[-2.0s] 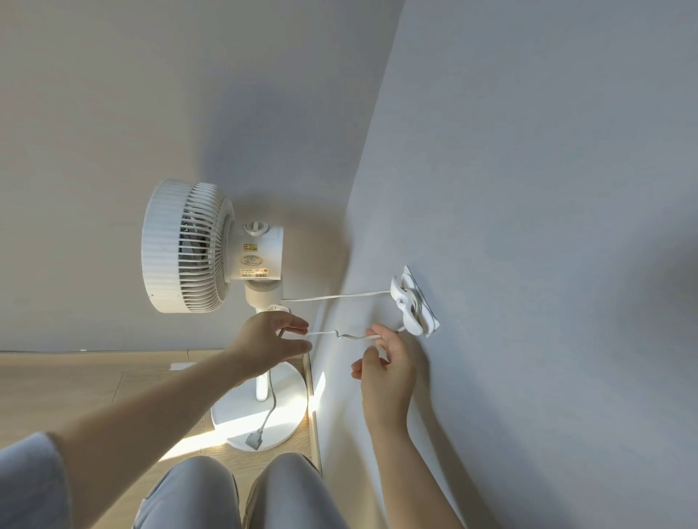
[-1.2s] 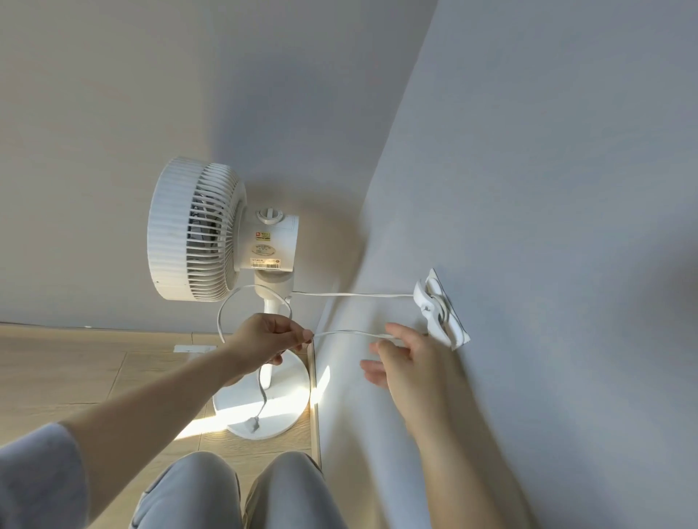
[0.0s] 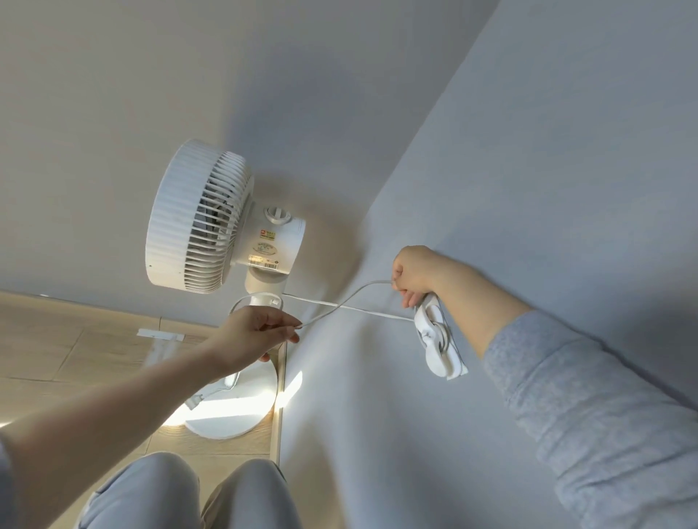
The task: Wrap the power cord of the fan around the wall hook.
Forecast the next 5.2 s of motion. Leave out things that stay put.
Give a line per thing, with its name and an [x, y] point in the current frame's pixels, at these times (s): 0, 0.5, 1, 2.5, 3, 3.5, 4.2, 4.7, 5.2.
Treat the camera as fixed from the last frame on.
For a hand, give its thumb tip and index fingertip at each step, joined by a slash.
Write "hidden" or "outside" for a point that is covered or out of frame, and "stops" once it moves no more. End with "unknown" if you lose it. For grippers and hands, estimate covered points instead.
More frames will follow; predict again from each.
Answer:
white fan power cord with plug: [351, 297] [373, 294] [382, 327] [325, 381] [337, 292] [354, 266] [373, 236] [387, 250] [396, 294]
left hand: [290, 328]/[302, 323] [312, 328]/[322, 328] [303, 354]/[309, 357] [281, 379]/[286, 383] [274, 343]/[282, 356] [265, 330]/[277, 344] [264, 322]/[277, 323] [278, 333]/[295, 340] [296, 349]/[314, 356]
right hand: [397, 284]/[398, 295] [434, 267]/[438, 283] [475, 328]/[462, 332] [371, 392]/[362, 383] [385, 309]/[379, 332] [415, 279]/[413, 298] [456, 292]/[461, 302] [454, 330]/[468, 354] [474, 386]/[464, 389]

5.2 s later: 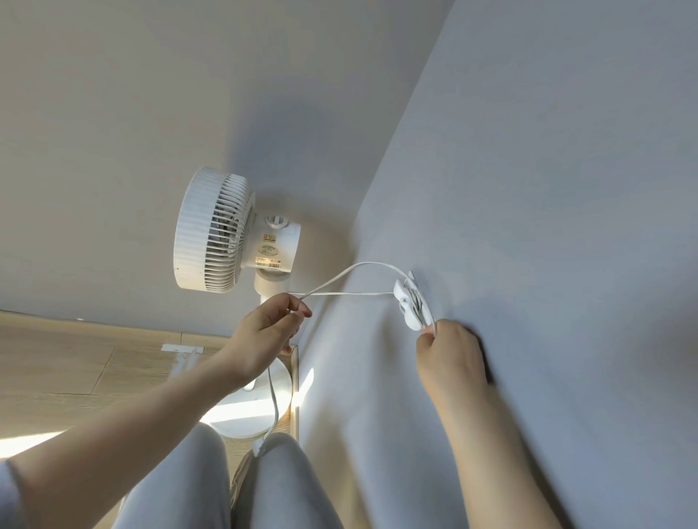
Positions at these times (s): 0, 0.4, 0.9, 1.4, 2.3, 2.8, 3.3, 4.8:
white fan power cord with plug: [369, 263] [370, 278] [378, 292] [374, 300] [353, 324] [332, 294] [337, 272] [364, 262]
left hand: [296, 310]/[310, 314] [299, 319]/[312, 325] [301, 322]/[315, 327] [298, 322]/[312, 327] [273, 312]/[279, 323] [267, 316]/[271, 325] [271, 326]/[272, 319] [299, 324]/[305, 321]
right hand: [436, 328]/[432, 335] [432, 347]/[426, 339] [413, 356]/[412, 336] [385, 346]/[395, 326] [390, 365]/[397, 341] [343, 319]/[352, 325] [367, 286]/[366, 283] [424, 243]/[418, 241]

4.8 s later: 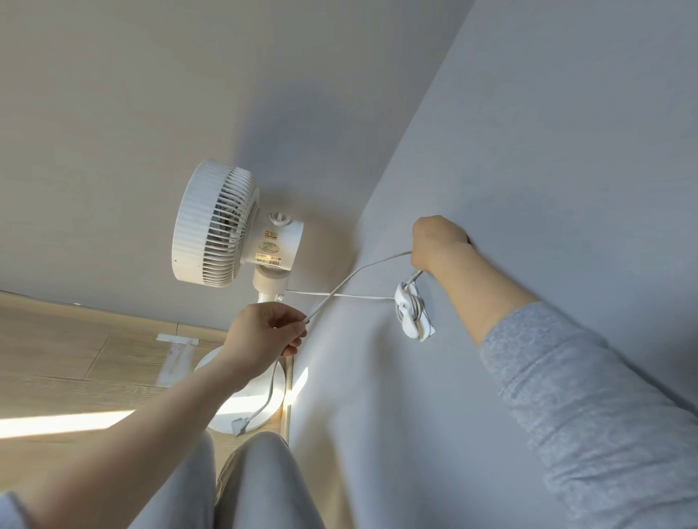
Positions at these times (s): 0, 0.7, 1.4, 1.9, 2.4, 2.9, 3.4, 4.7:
white fan power cord with plug: [365, 266] [374, 335] [361, 388] [358, 387] [314, 387] [302, 340] [316, 297] [348, 268]
left hand: [295, 325]/[302, 323] [298, 354]/[306, 353] [290, 385]/[277, 413] [288, 368]/[282, 398] [283, 371]/[275, 402] [247, 372]/[254, 379] [254, 349]/[262, 363] [268, 332]/[283, 338]
right hand: [429, 250]/[423, 248] [429, 360]/[425, 353] [395, 384]/[400, 363] [373, 396]/[376, 356] [327, 387]/[331, 395] [312, 337]/[316, 341] [347, 287]/[344, 295] [410, 251]/[409, 264]

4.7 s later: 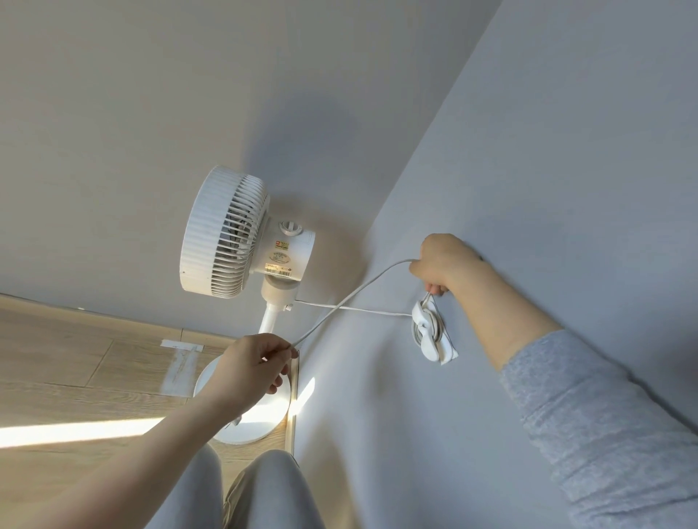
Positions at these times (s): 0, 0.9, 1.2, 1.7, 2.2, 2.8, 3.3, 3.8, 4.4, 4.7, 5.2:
white fan power cord with plug: [365, 285] [385, 381] [386, 392] [386, 392] [367, 359] [348, 334] [346, 324] [362, 302] [376, 269] [392, 260] [415, 327]
left hand: [281, 352]/[296, 359] [303, 365]/[310, 373] [300, 377]/[307, 385] [304, 385]/[309, 394] [299, 386]/[302, 395] [299, 362]/[303, 367] [294, 362]/[297, 373] [303, 346]/[307, 359] [319, 316]/[326, 317] [328, 305]/[335, 306] [347, 342]/[361, 345]
right hand: [430, 267]/[429, 281] [451, 390]/[438, 374] [431, 399]/[431, 374] [413, 401]/[417, 375] [389, 372]/[390, 348] [371, 338]/[365, 343] [381, 320]/[376, 322] [397, 297]/[394, 286] [419, 279]/[413, 274] [426, 265]/[421, 263] [465, 319]/[449, 318]

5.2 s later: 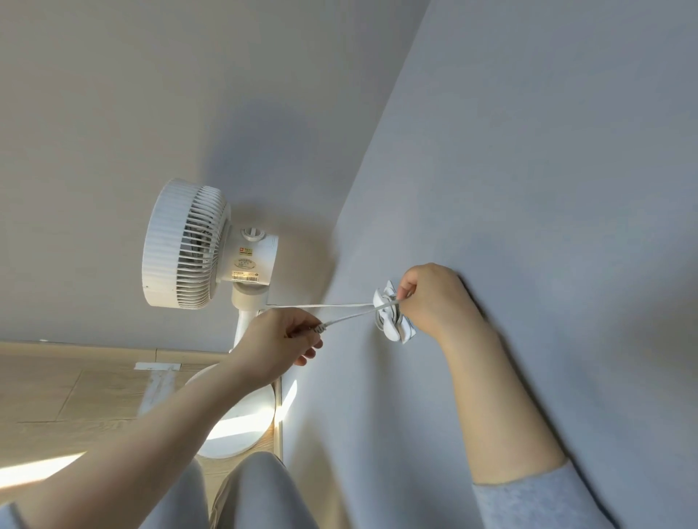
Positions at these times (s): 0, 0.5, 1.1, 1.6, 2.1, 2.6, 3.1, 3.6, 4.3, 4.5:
white fan power cord with plug: [371, 311] [378, 369] [370, 359] [369, 340] [374, 322] [385, 307] [394, 311] [404, 323] stops
left hand: [310, 332]/[322, 332] [318, 382]/[329, 384] [324, 398]/[321, 404] [313, 339]/[309, 345] [338, 296]/[337, 297] [375, 267]/[375, 272] [399, 282]/[391, 292] [403, 312]/[402, 305] [401, 330]/[402, 323] [406, 332]/[402, 322]
right hand: [415, 297]/[401, 299] [408, 356]/[400, 336] [371, 367]/[379, 339] [367, 379]/[365, 361] [355, 401]/[352, 385] [357, 398]/[354, 382] [357, 404]/[356, 386] [359, 425]/[356, 406] stops

